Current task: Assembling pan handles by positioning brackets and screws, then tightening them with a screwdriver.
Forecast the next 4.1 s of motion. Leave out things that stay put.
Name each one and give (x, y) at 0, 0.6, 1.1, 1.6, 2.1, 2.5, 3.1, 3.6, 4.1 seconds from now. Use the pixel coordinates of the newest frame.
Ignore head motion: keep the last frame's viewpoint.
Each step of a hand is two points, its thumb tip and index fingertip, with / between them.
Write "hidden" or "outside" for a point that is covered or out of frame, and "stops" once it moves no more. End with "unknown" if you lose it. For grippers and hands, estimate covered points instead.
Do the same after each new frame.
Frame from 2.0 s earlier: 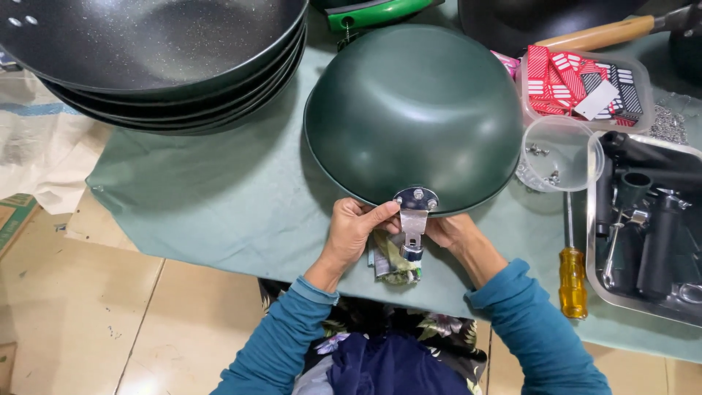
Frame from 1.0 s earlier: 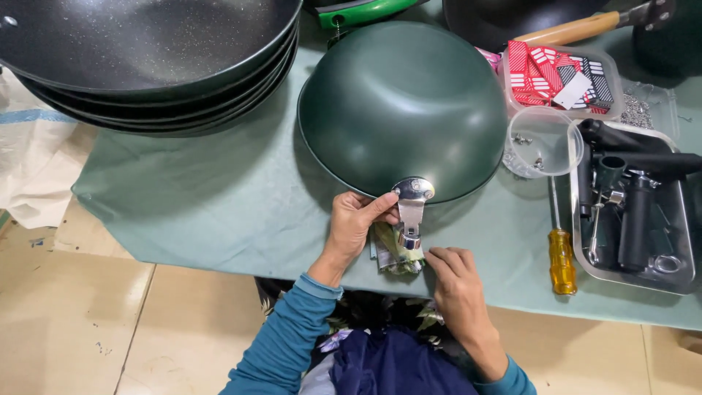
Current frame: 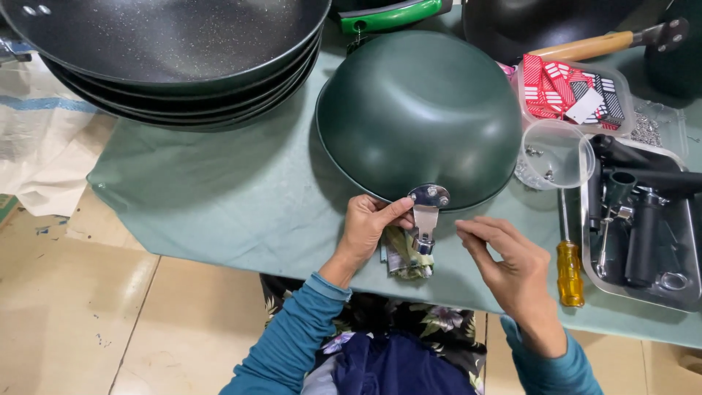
right hand: (462, 231)/(458, 224) (416, 201)/(412, 203) (423, 196)/(415, 195) (423, 197)/(415, 199) (419, 195)/(419, 194) (426, 197)/(414, 200) (414, 202)/(415, 186) (418, 220)/(420, 193) (432, 224)/(433, 210)

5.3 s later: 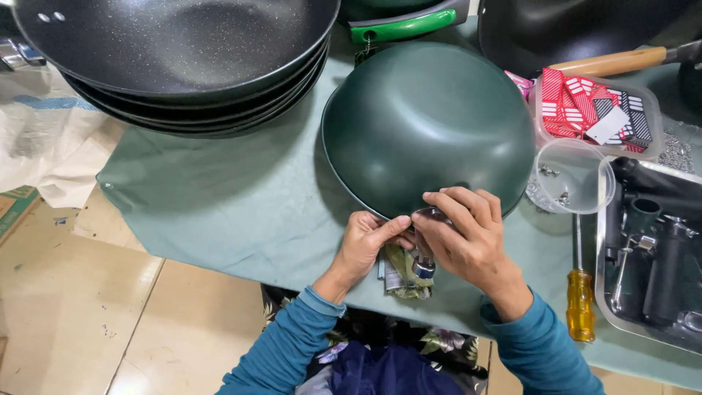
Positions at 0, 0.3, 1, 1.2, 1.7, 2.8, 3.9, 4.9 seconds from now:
green wok with metal handle bracket: (429, 129) (429, 130) (429, 129) (429, 131) (429, 134) (426, 136) (426, 141) (424, 149)
folded green patterned cloth: (405, 273) (405, 273) (405, 273) (405, 273) (405, 273) (405, 273) (437, 318) outside
left hand: (411, 219)/(414, 223) (407, 218)/(410, 223) (408, 218)/(413, 222) (409, 218)/(415, 223) (410, 219)/(415, 226) (407, 220)/(413, 223) (401, 218)/(403, 220) (396, 224)/(402, 229)
right hand: (423, 219)/(417, 218) (420, 216)/(422, 221) (417, 215)/(421, 221) (421, 218)/(413, 221) (419, 220)/(413, 223) (419, 228)/(417, 220) (432, 268)/(431, 242) (495, 226)/(523, 180)

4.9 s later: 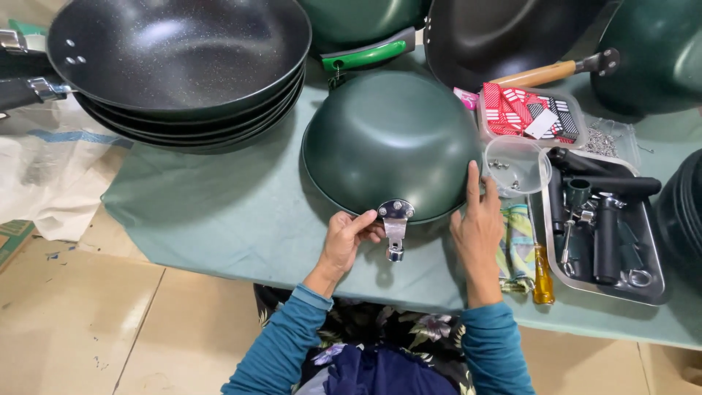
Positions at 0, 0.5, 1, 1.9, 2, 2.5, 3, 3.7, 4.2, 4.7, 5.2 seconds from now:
green wok with metal handle bracket: (392, 147) (394, 176) (392, 184) (419, 194) (424, 169) (391, 201) (383, 206) (409, 197) (401, 193) stops
folded green patterned cloth: (517, 248) (517, 248) (517, 248) (517, 248) (517, 248) (517, 248) (517, 248) (517, 248) (517, 248) (533, 243) (498, 264)
yellow-handled screwdriver: (542, 261) (542, 261) (542, 261) (542, 261) (542, 261) (542, 261) (542, 261) (542, 261) (542, 261) (539, 278) (658, 348)
left hand: (375, 214)/(381, 219) (316, 245)/(310, 228) (319, 216)/(307, 197) (275, 203)/(278, 171) (269, 198)/(291, 183) (290, 214)/(294, 226) (291, 225)/(296, 224) (321, 215)/(326, 218) (414, 337)/(432, 334) (509, 299)/(528, 280) (488, 321)/(517, 303)
right hand: (460, 208)/(474, 163) (472, 233)/(473, 195) (459, 228)/(470, 203) (515, 187)/(519, 197) (525, 189)/(525, 206) (509, 183)/(513, 174) (508, 179)/(500, 166) (516, 195)/(511, 187) (556, 287)/(554, 273) (538, 305)/(549, 285) (648, 354)/(647, 336)

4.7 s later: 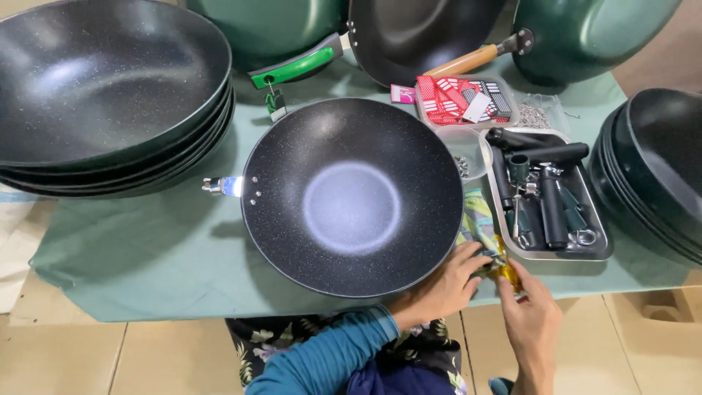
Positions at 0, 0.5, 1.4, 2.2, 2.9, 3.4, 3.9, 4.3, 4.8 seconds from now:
green wok with metal handle bracket: (352, 197) (352, 197) (367, 198) (364, 188) (367, 190) stops
folded green patterned cloth: (478, 228) (449, 255) (449, 255) hidden hidden hidden hidden hidden hidden
yellow-handled screwdriver: (502, 255) (607, 301) (303, 168) (288, 145) (287, 147) (280, 145) (283, 147) (287, 150) (291, 152)
left hand: (478, 280)/(491, 258) (460, 306)/(483, 283) (258, 176)/(265, 171) (250, 184)/(254, 174) stops
right hand: (504, 281)/(511, 260) (607, 307)/(603, 290) (377, 145)/(369, 138) (374, 141)/(368, 136) (376, 142)/(370, 137) (374, 152)/(366, 128) (377, 154)/(371, 130) (378, 154)/(373, 140) (378, 157)/(372, 142)

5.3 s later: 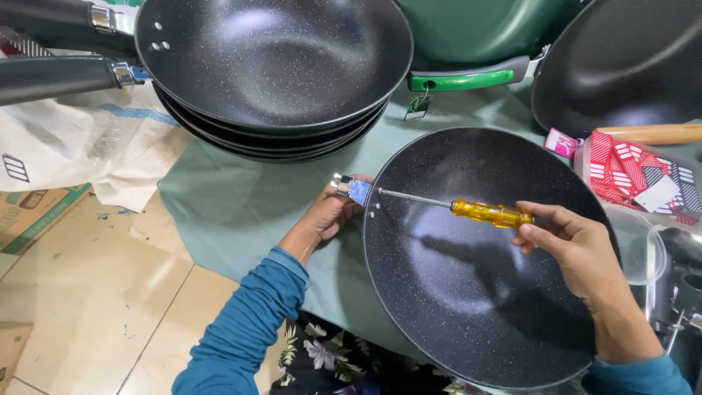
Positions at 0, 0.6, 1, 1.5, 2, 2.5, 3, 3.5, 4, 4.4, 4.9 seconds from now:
right hand: (523, 231)/(518, 206) (524, 234)/(518, 203) (529, 222)/(516, 207) (529, 217)/(515, 210) (531, 219)/(519, 210) (530, 222)/(521, 211) (532, 218)/(519, 212) (531, 221)/(520, 215) (523, 232)/(515, 218) (530, 221)/(513, 214) (527, 229)/(522, 207)

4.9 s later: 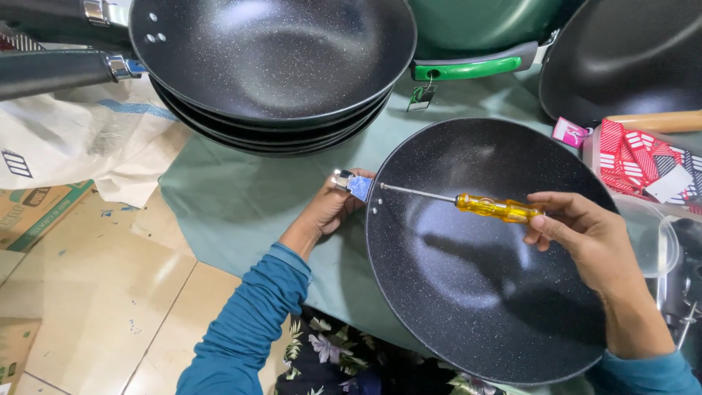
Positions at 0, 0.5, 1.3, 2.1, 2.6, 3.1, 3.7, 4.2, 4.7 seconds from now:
right hand: (535, 222)/(530, 200) (532, 226)/(528, 199) (536, 212)/(525, 210) (528, 226)/(524, 199) (530, 220)/(519, 209) (533, 218)/(519, 205) (531, 222)/(527, 201) stops

